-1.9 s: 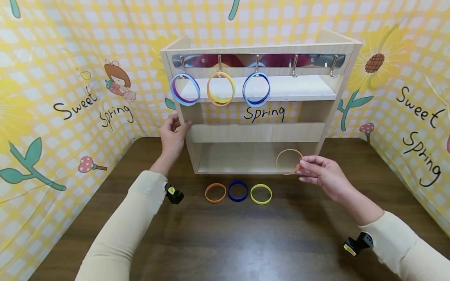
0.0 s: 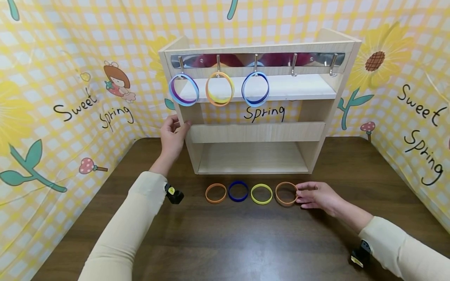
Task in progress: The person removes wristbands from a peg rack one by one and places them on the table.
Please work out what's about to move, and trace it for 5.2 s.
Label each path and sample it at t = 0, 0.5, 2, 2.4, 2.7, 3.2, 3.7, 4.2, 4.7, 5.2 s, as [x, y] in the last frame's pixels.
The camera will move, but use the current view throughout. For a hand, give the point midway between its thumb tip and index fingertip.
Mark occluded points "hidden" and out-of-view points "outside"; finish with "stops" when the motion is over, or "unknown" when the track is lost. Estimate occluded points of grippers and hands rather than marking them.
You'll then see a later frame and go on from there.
right hand: [286, 190] [286, 192] [285, 164] [280, 147] [276, 133] [266, 114] [259, 103] [256, 101] [255, 99] [255, 97]

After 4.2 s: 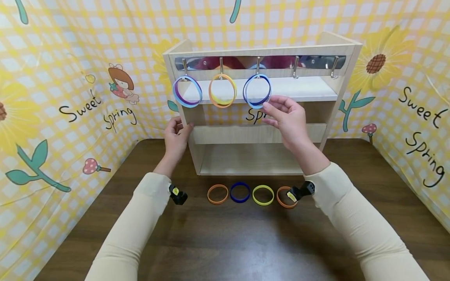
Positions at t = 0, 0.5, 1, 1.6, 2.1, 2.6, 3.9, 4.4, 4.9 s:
light blue wristband: [257, 91] [258, 92] [255, 91] [257, 89] [256, 88] [263, 93] [293, 146] [299, 160] [309, 172]
right hand: [258, 102] [257, 101] [257, 98] [260, 97] [261, 94] [266, 99] [296, 144] [301, 158] [312, 170]

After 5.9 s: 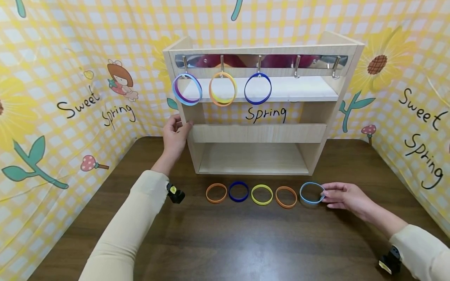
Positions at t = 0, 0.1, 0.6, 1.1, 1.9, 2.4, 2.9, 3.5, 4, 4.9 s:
right hand: [313, 190] [312, 191] [312, 194] [312, 195] [309, 182] [293, 162] [282, 142] [268, 119] [262, 104] [255, 100]

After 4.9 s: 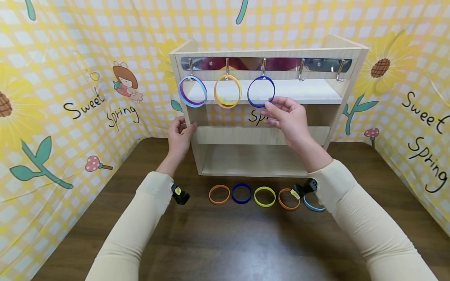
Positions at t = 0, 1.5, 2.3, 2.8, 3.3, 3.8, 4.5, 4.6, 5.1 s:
dark blue wristband: [261, 92] [259, 110] [242, 173] [232, 195] [227, 208] [225, 215] stops
right hand: [259, 102] [262, 115] [245, 172] [235, 192] [230, 203] [226, 209] [223, 210] stops

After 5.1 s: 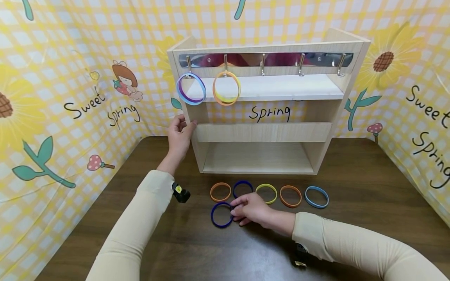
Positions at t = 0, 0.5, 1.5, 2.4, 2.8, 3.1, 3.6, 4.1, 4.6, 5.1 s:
right hand: [223, 208] [223, 209] [226, 181] [231, 131] [231, 116] [230, 108] [227, 103] [226, 100] [228, 96] [228, 96]

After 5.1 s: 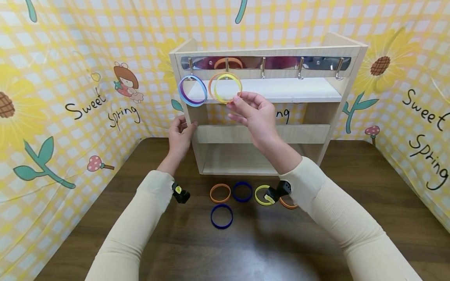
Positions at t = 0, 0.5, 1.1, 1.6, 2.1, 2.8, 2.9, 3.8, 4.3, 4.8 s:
orange wristband: [225, 89] [230, 101] [228, 128] [232, 161] [237, 180] [247, 198] [248, 200] [247, 211] stops
right hand: [229, 98] [233, 110] [233, 134] [235, 164] [241, 182] [250, 198] [251, 199] [250, 207] stops

